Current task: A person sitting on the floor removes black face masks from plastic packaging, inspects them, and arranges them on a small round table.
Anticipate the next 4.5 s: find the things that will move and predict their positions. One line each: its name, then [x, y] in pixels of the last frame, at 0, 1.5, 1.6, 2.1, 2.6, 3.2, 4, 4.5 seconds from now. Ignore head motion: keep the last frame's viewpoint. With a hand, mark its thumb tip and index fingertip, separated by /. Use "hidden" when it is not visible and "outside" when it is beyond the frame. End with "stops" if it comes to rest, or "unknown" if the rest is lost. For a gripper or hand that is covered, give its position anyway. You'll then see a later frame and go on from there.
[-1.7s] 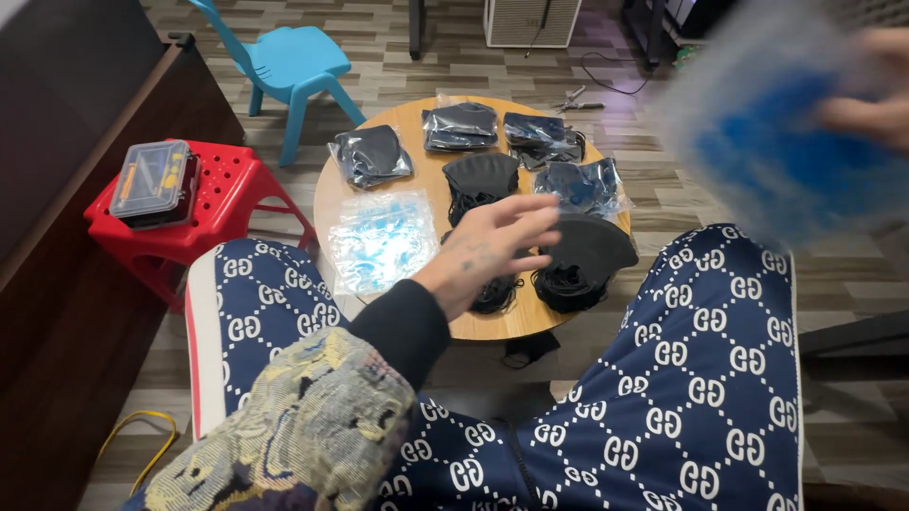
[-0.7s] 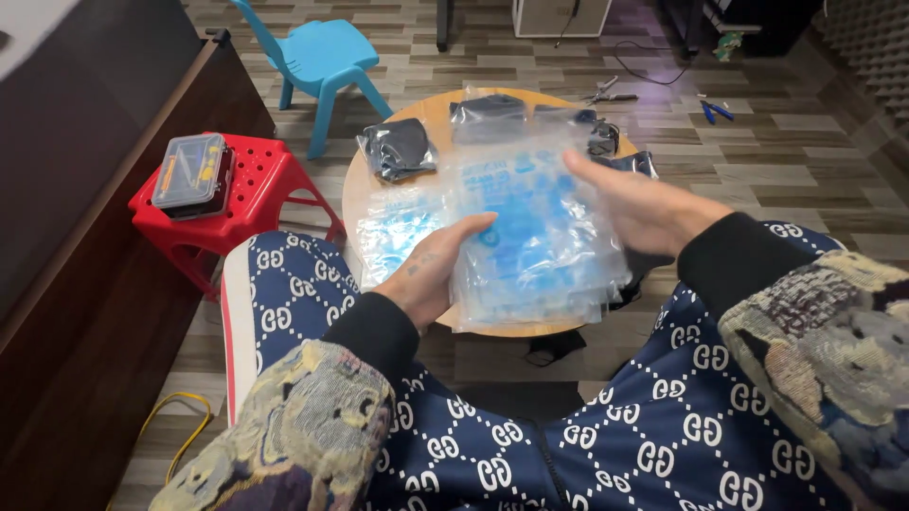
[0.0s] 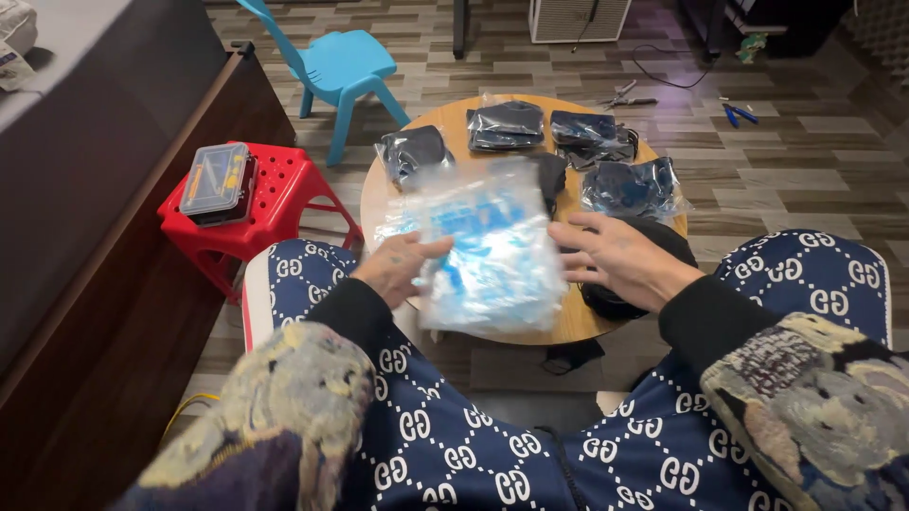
stack of clear plastic bags with blue print: [486, 248] [420, 247] stops
black face mask: [653, 244] [653, 244] [653, 244] [653, 244] [635, 244] [495, 297] stops
left hand: [457, 237]/[417, 237] [460, 268]/[467, 263] [467, 280]/[475, 277] [470, 290]/[477, 289] [493, 282]/[495, 280] [488, 268]/[481, 274] [489, 274]/[473, 280] [489, 273]/[473, 279]
right hand: [548, 227]/[576, 219] [611, 256]/[611, 249] [627, 249]/[633, 243] [652, 260]/[692, 237] [671, 233]/[665, 228] [580, 271]/[579, 268] [664, 251]/[723, 241] [686, 236]/[692, 233]

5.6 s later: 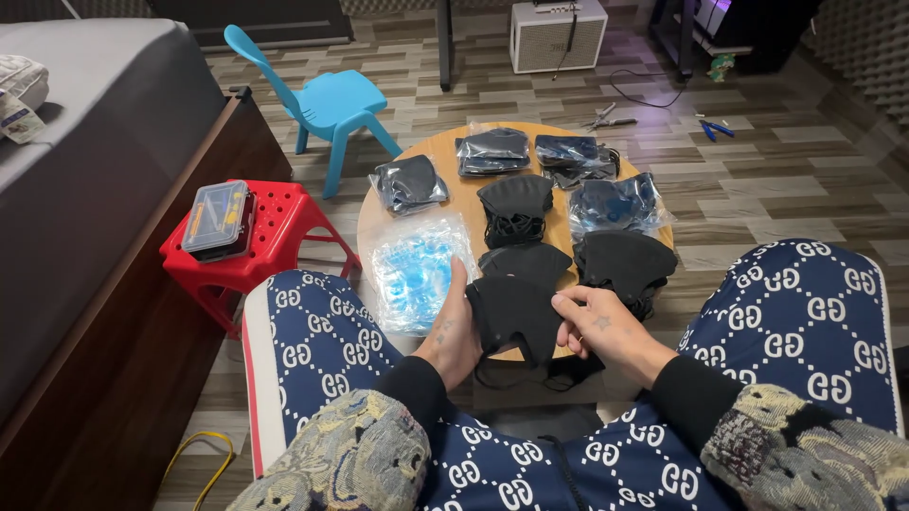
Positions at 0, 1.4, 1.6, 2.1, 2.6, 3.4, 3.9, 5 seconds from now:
black face mask: [625, 261] [625, 261] [625, 261] [625, 261] [621, 256] [521, 315] [525, 314] [541, 311]
left hand: [473, 246]/[505, 276] [509, 288]/[506, 301] [481, 290]/[475, 306] [492, 289]/[479, 305] [491, 292]/[482, 308] [509, 287]/[501, 299] [484, 246]/[499, 281] [494, 272]/[506, 270]
right hand: [557, 300]/[555, 302] [543, 293]/[544, 311] [597, 267]/[599, 276] [641, 268]/[674, 249] [662, 249]/[684, 243] [563, 306]/[565, 302] [559, 306]/[554, 316] [559, 289]/[547, 309]

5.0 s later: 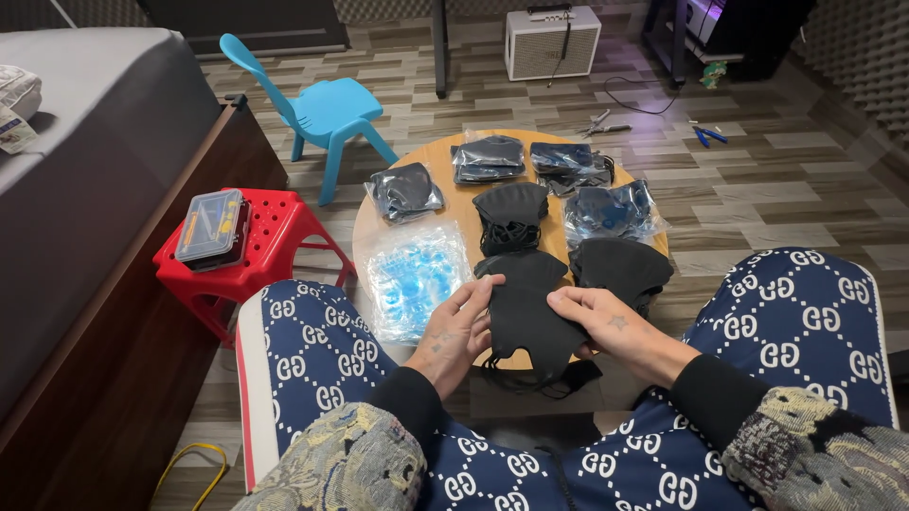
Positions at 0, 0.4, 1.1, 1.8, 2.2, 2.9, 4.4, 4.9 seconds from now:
black face mask: [534, 324] [530, 331] [512, 323] [513, 327] [510, 324] hidden hidden hidden
black face mask: [622, 265] [622, 265] [622, 265] [616, 262] [619, 253] [531, 333] [537, 326] [521, 330]
left hand: [490, 281]/[502, 279] [517, 294]/[525, 302] [499, 300]/[496, 315] [502, 301]/[495, 314] [496, 301]/[498, 312] [514, 300]/[520, 321] [488, 277]/[508, 280] [506, 305]/[502, 320]
right hand: [554, 297]/[543, 318] [548, 300]/[542, 319] [631, 272]/[652, 252] [656, 264]/[683, 251] [666, 240]/[670, 233] [565, 316]/[574, 318] [554, 298]/[545, 322] [560, 296]/[560, 307]

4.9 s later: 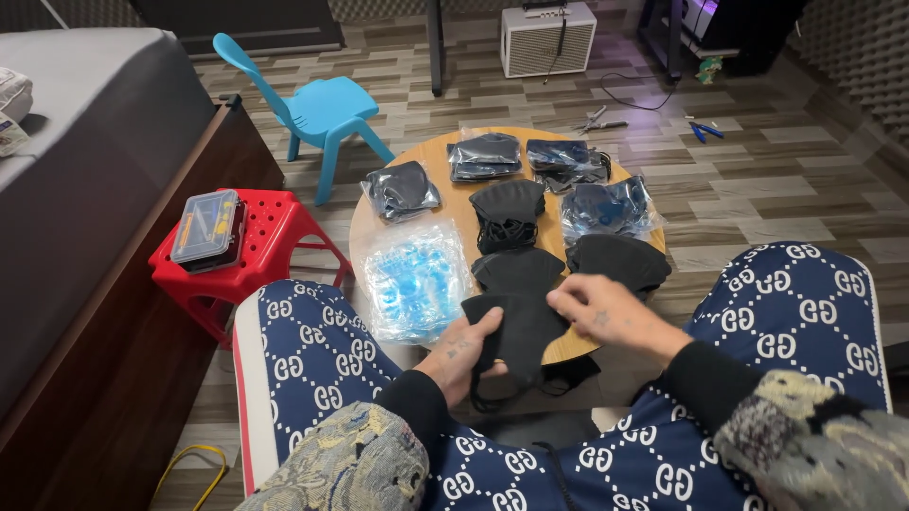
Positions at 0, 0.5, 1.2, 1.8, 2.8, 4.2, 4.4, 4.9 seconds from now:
black face mask: [619, 258] [619, 258] [606, 262] [617, 251] [525, 338] [532, 325] [530, 325] [507, 323]
left hand: [503, 304]/[499, 319] [502, 307]/[500, 323] [504, 314]/[501, 325] [506, 311]/[503, 324] [511, 301]/[508, 318] [486, 278]/[503, 281] [487, 270]/[518, 277] [490, 302]/[485, 311]
right hand: [557, 294]/[557, 306] [627, 269]/[648, 251] [652, 266]/[670, 252] [675, 240]/[668, 230] [555, 321]/[563, 318] [553, 293]/[539, 316] [549, 291]/[541, 313] [599, 266]/[601, 268]

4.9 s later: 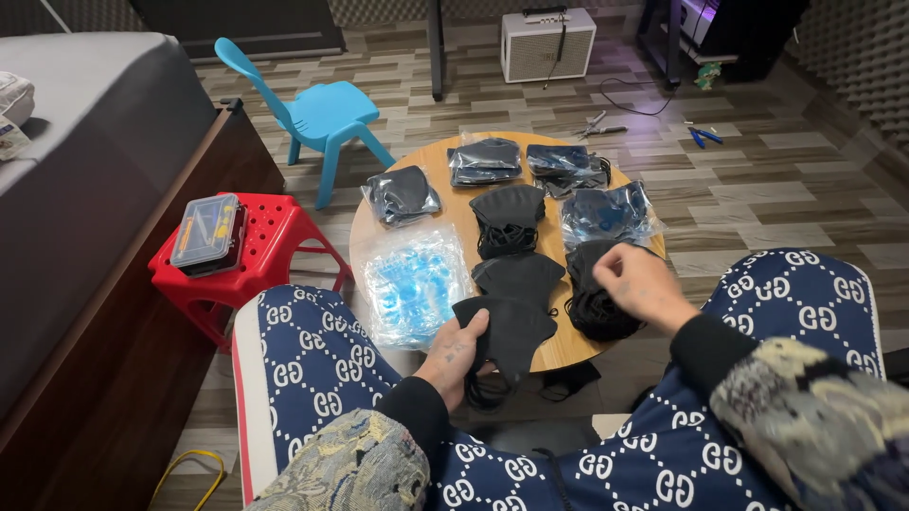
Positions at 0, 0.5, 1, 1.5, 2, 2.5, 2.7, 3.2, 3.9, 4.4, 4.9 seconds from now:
black face mask: [594, 261] [594, 261] [609, 268] [606, 267] [519, 335] [527, 329] [526, 335] [534, 327] [531, 331] [521, 336] [521, 339]
left hand: [490, 307]/[485, 315] [497, 307]/[492, 317] [496, 309]/[492, 317] [493, 304]/[488, 313] [506, 303]/[495, 306] [493, 273]/[501, 297] [499, 284]/[496, 304] [485, 278]/[506, 275] [482, 274]/[511, 283] [510, 316]/[503, 329] [511, 318]/[500, 324]
right hand: [600, 272]/[601, 273] [629, 283]/[655, 256] [656, 269]/[671, 257] [657, 240]/[652, 233] [557, 310]/[561, 306] [555, 313]/[560, 310] [551, 309]/[559, 302] [550, 297]/[545, 324] [548, 297]/[543, 321] [581, 292]/[581, 293] [632, 284]/[662, 262]

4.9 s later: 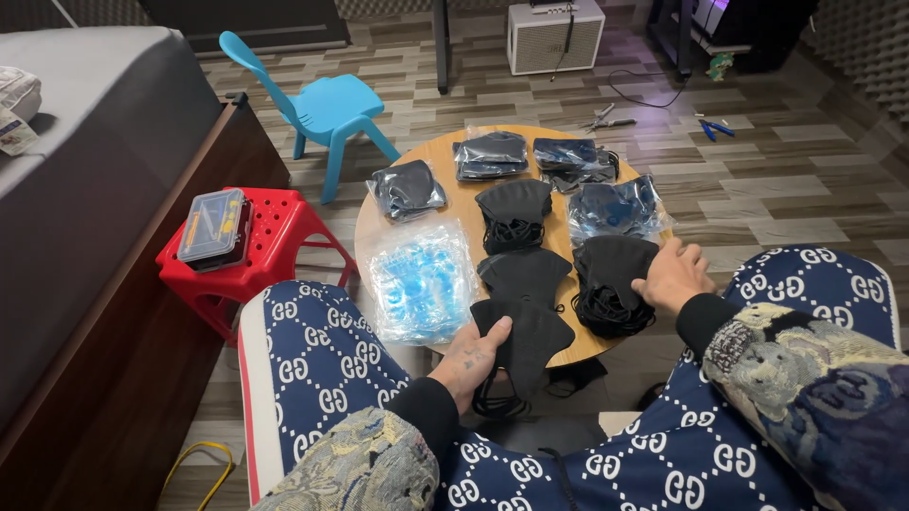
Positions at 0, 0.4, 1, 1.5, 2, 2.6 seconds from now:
black face mask: [524, 335] [524, 337] [520, 335] [500, 313] hidden hidden
black face mask: [614, 265] [614, 265] [615, 262] [566, 314] [526, 339] [533, 335]
left hand: [514, 313]/[503, 319] [512, 315]/[503, 324] [511, 311]/[501, 322] [494, 295]/[486, 308] [515, 301]/[508, 306] [515, 288]/[513, 315]
right hand: [637, 279]/[669, 256] [642, 278]/[677, 258] [661, 250]/[674, 244] [608, 284]/[596, 276] [562, 315]/[567, 311] [555, 304]/[564, 299]

